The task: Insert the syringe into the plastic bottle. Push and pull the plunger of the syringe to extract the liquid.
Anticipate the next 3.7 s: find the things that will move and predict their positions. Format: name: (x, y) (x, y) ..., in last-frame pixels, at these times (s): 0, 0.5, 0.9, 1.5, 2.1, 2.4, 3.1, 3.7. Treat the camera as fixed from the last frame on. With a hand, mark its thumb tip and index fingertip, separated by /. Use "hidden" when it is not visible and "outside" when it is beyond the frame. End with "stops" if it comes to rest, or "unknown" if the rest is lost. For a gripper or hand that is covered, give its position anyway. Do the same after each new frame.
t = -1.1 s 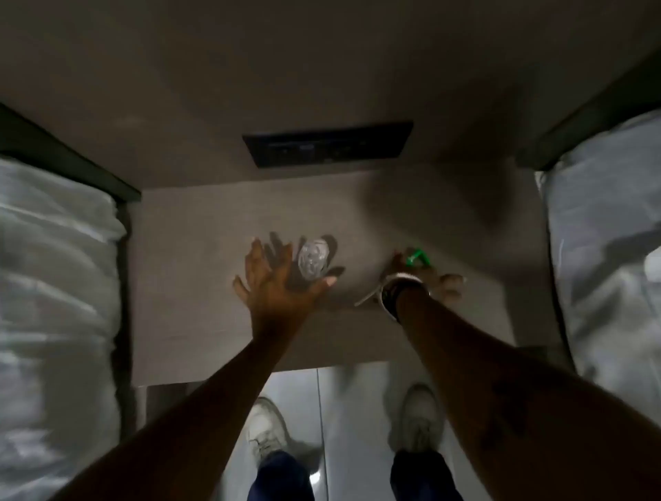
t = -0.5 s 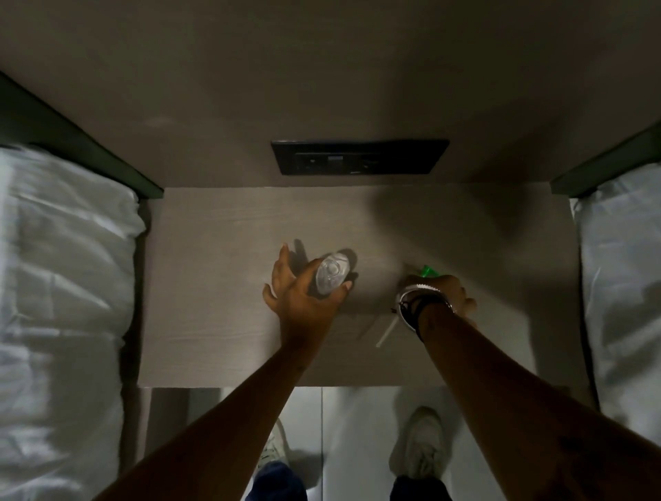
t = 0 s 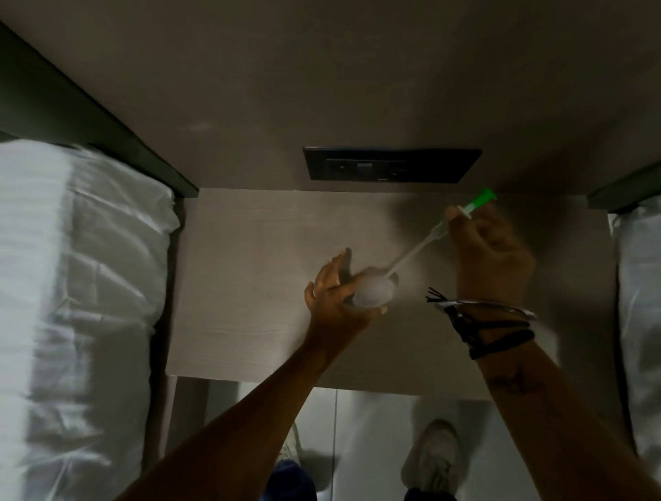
green pump dispenser with tube: (473, 206) (388, 273) (387, 286) (383, 289) (376, 291) (378, 295) (385, 288) (385, 292)
left hand: (386, 306)/(373, 278) (380, 308)/(372, 272) (376, 309)/(378, 274) (371, 310)/(378, 276) (373, 309)/(378, 279) (384, 311)/(382, 263) (385, 308)/(384, 273) (382, 305)/(381, 271)
right hand: (451, 207)/(456, 212) (374, 297)/(386, 276) (372, 306)/(389, 286) (368, 303)/(378, 264) (352, 307)/(379, 270) (372, 310)/(378, 283) (370, 306)/(380, 281) (365, 306)/(381, 268)

